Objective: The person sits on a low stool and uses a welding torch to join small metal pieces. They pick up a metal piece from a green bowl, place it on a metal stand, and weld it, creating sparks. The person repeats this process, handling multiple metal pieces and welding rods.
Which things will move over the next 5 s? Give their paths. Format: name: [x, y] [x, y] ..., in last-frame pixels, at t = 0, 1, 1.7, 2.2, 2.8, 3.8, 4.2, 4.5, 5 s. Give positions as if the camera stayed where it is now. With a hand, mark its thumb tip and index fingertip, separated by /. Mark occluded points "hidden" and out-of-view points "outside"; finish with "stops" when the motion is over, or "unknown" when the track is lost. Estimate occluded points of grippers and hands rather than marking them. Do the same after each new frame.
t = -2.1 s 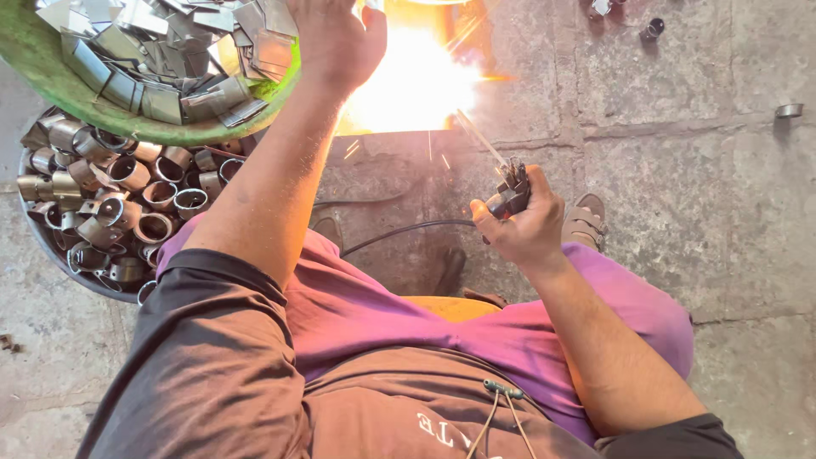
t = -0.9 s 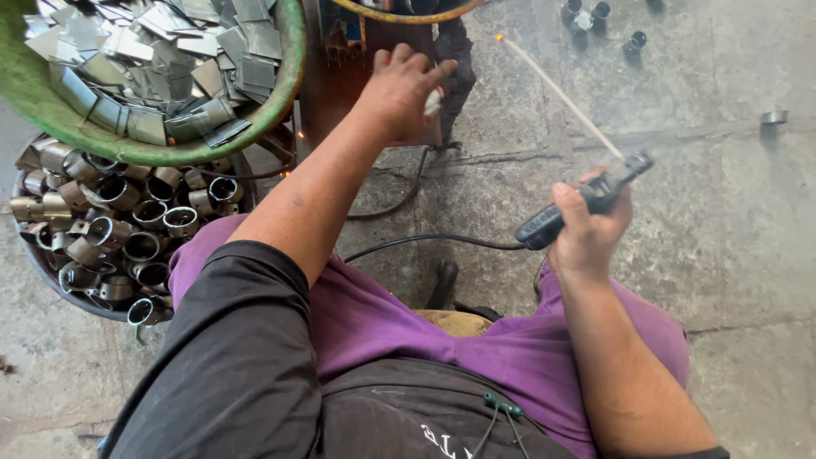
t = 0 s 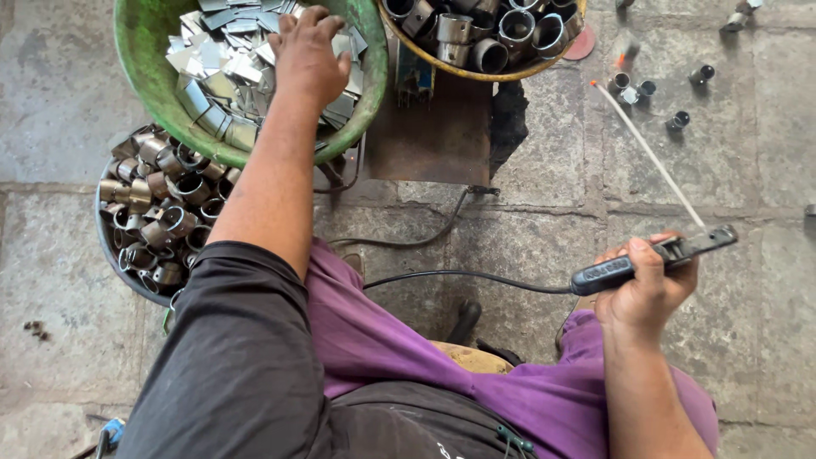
black electrode holder with welding rod: [653, 259] [639, 261] [639, 258] [630, 258] stops
short steel sleeve: [418, 18] [453, 27] [481, 146] stops
small square metal plate: hidden hidden hidden hidden hidden hidden [450, 103] [478, 140] [472, 143]
left hand: [347, 59]/[344, 22] [436, 39]/[432, 36] [453, 152]/[463, 126] [329, 84]/[355, 70] [340, 70]/[341, 43] [333, 60]/[310, 10] [439, 124]/[443, 65] [472, 161]/[489, 96] [464, 163]/[480, 96]
right hand: [638, 242]/[659, 238] [624, 242]/[647, 236] [620, 241]/[646, 235] [609, 244]/[634, 237] [607, 242]/[631, 237] [605, 244]/[628, 238] [600, 244]/[625, 236] stops

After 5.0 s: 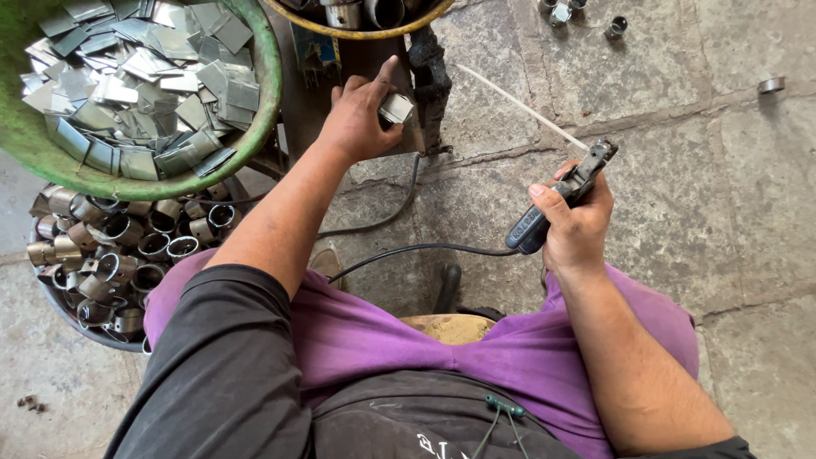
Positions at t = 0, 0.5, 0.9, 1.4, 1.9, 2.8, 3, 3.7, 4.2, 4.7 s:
black electrode holder with welding rod: [562, 196] [563, 196] [559, 195] [551, 196] [511, 207] [517, 204] [525, 201] [512, 201] [481, 216] [481, 213]
left hand: [396, 131]/[391, 54] [403, 130]/[376, 50] [406, 132]/[375, 69] [401, 129]/[374, 65] [405, 127]/[397, 118] [408, 136]/[398, 118] [416, 134]/[404, 121] [400, 137]/[397, 112] [346, 65]/[338, 32] unknown
right hand: [536, 191]/[560, 175] [536, 189]/[560, 175] [532, 190]/[557, 175] [520, 196]/[545, 185] [476, 209]/[510, 203] [483, 213]/[513, 187] [488, 202]/[521, 188] [476, 207]/[511, 197] [448, 224]/[479, 204] [448, 224]/[480, 208]

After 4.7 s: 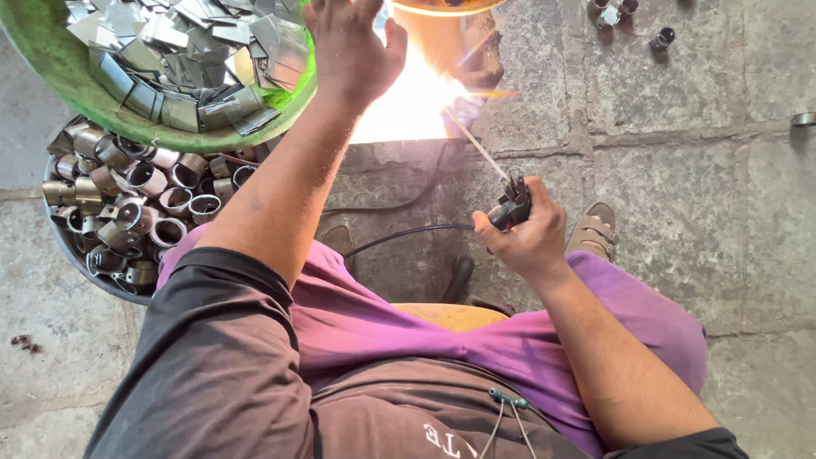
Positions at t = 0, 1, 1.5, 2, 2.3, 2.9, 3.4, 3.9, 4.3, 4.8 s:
black electrode holder with welding rod: [511, 208] [535, 205] [541, 203] [626, 194] [607, 192] [641, 192] [634, 185] [624, 179] [617, 179] [600, 179]
short steel sleeve: [441, 92] [441, 92] [441, 92] [441, 92] [430, 90] [464, 131] outside hidden hidden hidden
small square metal plate: [442, 88] [442, 88] [442, 88] [442, 88] [430, 87] [471, 134] outside hidden hidden hidden
short steel sleeve: hidden hidden hidden hidden hidden hidden hidden [436, 74] [422, 88] [426, 88]
right hand: [476, 215]/[511, 203] [497, 206]/[536, 194] [503, 208]/[535, 199] [633, 170]/[637, 169] [617, 168]/[613, 168] [682, 167]/[652, 165] [650, 166]/[640, 164] [633, 157]/[626, 159] [616, 162]/[617, 158] [589, 169]/[600, 155]

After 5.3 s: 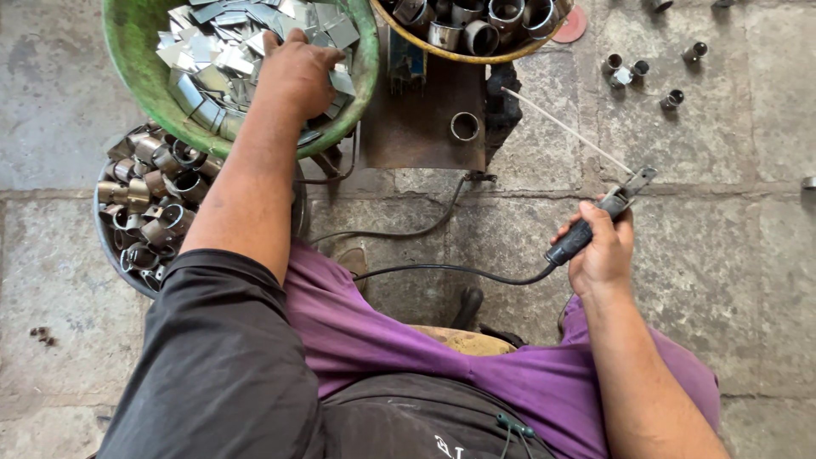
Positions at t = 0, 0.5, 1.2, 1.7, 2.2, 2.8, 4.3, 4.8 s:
black electrode holder with welding rod: [602, 214] [594, 211] [604, 209] [605, 210] [603, 209] [589, 212] [545, 224] [544, 224]
small square metal plate: hidden [339, 70] [461, 119] [456, 126] stops
left hand: [322, 95]/[341, 61] [346, 91]/[350, 65] [456, 136]/[450, 106] [449, 145]/[443, 110] [450, 148]/[445, 113] [450, 147]/[448, 128] stops
right hand: [586, 206]/[598, 197] [577, 205]/[593, 193] [588, 201]/[604, 190] [587, 202]/[602, 189] [578, 205]/[601, 193] [549, 216]/[588, 204] [508, 238]/[549, 215] [506, 239]/[547, 214]

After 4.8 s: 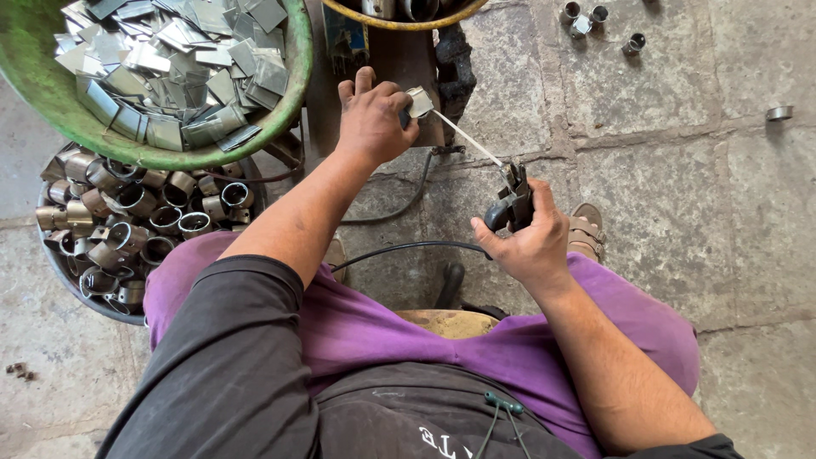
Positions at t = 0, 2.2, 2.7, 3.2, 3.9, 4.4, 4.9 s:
black electrode holder with welding rod: [513, 201] [490, 210] [492, 208] [504, 206] [597, 188] [633, 190] [631, 189]
short steel sleeve: [417, 107] [417, 107] [417, 107] [417, 107] [425, 107] [413, 167] hidden
small square metal plate: [418, 102] [422, 103] [422, 103] [422, 103] [428, 104] [412, 173] hidden
left hand: [413, 122]/[406, 105] [362, 37]/[355, 12] unknown
right hand: [475, 220]/[514, 190] [458, 228]/[492, 186] [459, 226]/[490, 185] [469, 215]/[506, 180] [593, 173]/[603, 165] [645, 168]/[637, 170] [645, 167]/[637, 168]

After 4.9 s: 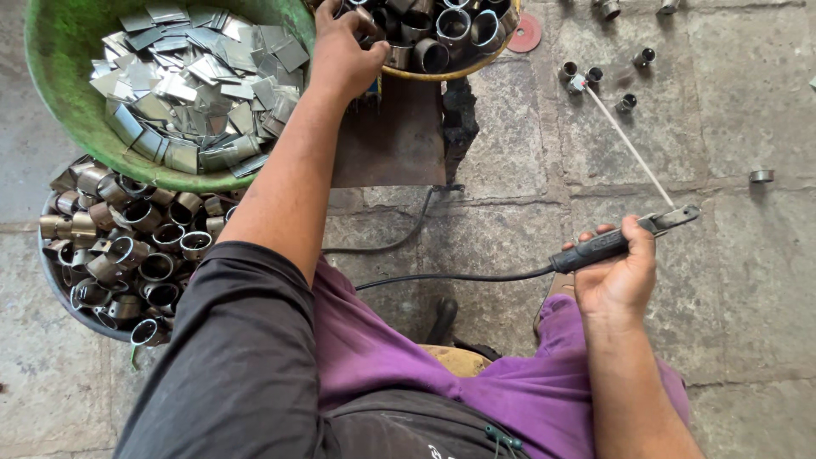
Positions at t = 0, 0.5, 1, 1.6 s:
black electrode holder with welding rod: [622, 240] [609, 236] [602, 230] [597, 231]
short steel sleeve: [369, 31] [414, 53] [427, 146] [429, 148]
left hand: [384, 44]/[371, 32] [410, 72]/[405, 46] [410, 162]/[420, 160] [343, 121]/[361, 105]
right hand: [635, 220]/[627, 220] [612, 222]/[616, 215] [596, 217]/[607, 209] [586, 219]/[600, 209]

